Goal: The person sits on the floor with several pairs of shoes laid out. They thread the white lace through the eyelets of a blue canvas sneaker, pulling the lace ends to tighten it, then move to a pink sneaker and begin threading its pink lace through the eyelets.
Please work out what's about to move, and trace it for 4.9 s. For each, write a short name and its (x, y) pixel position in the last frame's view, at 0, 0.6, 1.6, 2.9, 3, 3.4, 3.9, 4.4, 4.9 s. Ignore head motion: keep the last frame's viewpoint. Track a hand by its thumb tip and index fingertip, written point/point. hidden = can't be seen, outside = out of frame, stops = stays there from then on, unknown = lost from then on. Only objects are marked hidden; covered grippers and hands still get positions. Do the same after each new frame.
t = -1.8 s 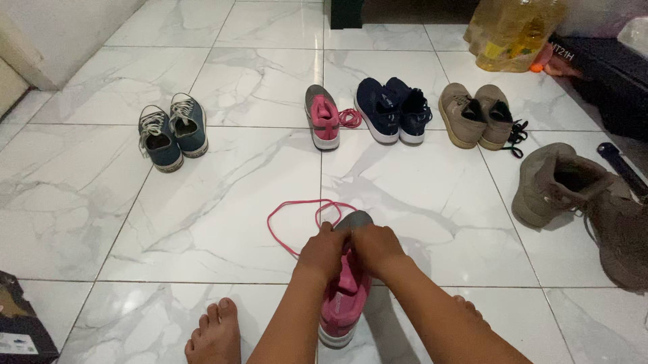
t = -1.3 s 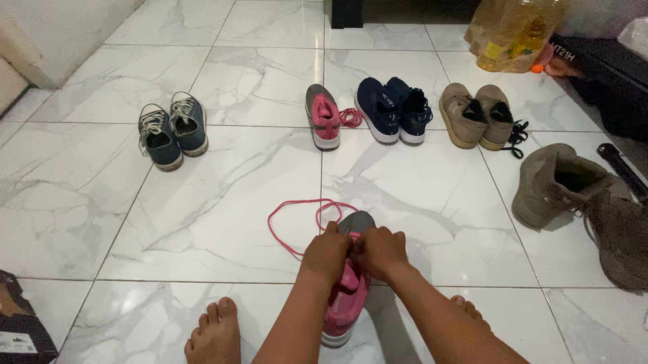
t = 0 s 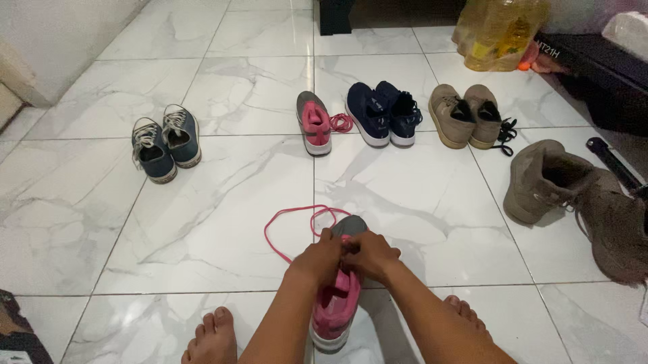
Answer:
pink and gray sneaker: (338, 285) (345, 282) (361, 255) (343, 273) (341, 271) (338, 272) (341, 273) (344, 276) (345, 277)
pink shoelace: (294, 210) (317, 210) (329, 204) (317, 218) (322, 216) stops
left hand: (334, 266)/(338, 247) (349, 277)/(340, 244) (373, 260)/(360, 219) (325, 253)/(328, 244) (324, 246)/(326, 242) (318, 253)/(322, 244) (322, 252)/(323, 251) (326, 250)/(328, 252) (328, 247)/(332, 250)
right hand: (341, 262)/(341, 253) (330, 183)/(338, 187) (248, 218)/(267, 228) (340, 228)/(341, 228) (337, 241)/(337, 243) (334, 253)/(333, 248) (328, 252)/(332, 250) (333, 252)/(338, 252) (335, 254)/(343, 252)

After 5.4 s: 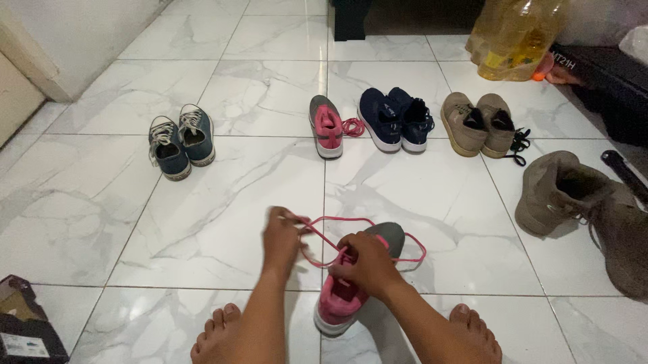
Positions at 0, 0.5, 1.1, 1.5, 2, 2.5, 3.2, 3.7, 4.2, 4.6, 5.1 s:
pink and gray sneaker: (350, 281) (357, 241) (359, 244) (361, 247) (362, 246) (364, 225) (358, 239) stops
pink shoelace: (326, 237) (318, 223) (342, 221) (387, 201) (375, 208) (368, 195) (349, 214) (331, 195) (352, 168) (347, 156) (346, 196)
left hand: (289, 219)/(291, 212) (228, 184)/(229, 180) (321, 232)/(317, 226) (345, 214)/(343, 204) (341, 217)/(337, 219) (344, 167)/(333, 185) (312, 222)/(303, 229) (318, 202)/(295, 176) (320, 141)/(307, 131) (313, 154)/(298, 149) (320, 170)/(315, 166)
right hand: (335, 272)/(342, 250) (347, 250)/(365, 213) (350, 239)/(367, 240) (363, 220)/(371, 205) (377, 165)/(374, 162) (368, 161)/(365, 158) (384, 207)/(380, 201) (367, 220)/(368, 200) (386, 170)/(382, 165) (392, 147)/(387, 134) (378, 205)/(380, 195)

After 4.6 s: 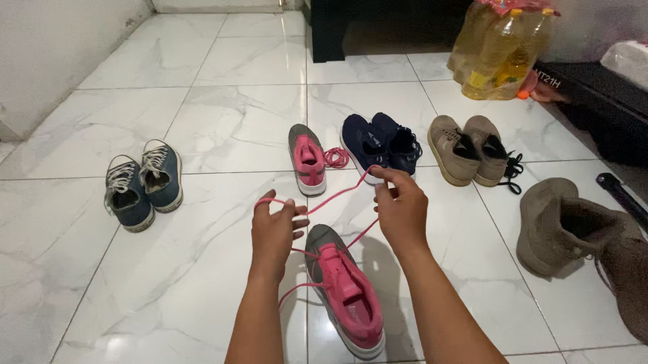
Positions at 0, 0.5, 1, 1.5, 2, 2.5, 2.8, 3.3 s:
pink shoelace: (329, 200) (332, 239) (329, 224) (328, 240) (328, 236) (328, 221) (329, 221) (328, 256)
left hand: (290, 202)/(274, 192) (300, 216)/(295, 208) (301, 216)/(304, 218) (316, 239)/(309, 234) (306, 247)/(301, 233) (311, 262)/(309, 256) (322, 257)/(323, 245) (274, 255)/(273, 235)
right hand: (379, 188)/(372, 174) (367, 245)/(370, 232) (340, 255)/(340, 249) (349, 255)/(351, 254) (351, 242)/(353, 258) (347, 250)/(354, 253) (341, 268)/(346, 252) (370, 253)/(375, 248)

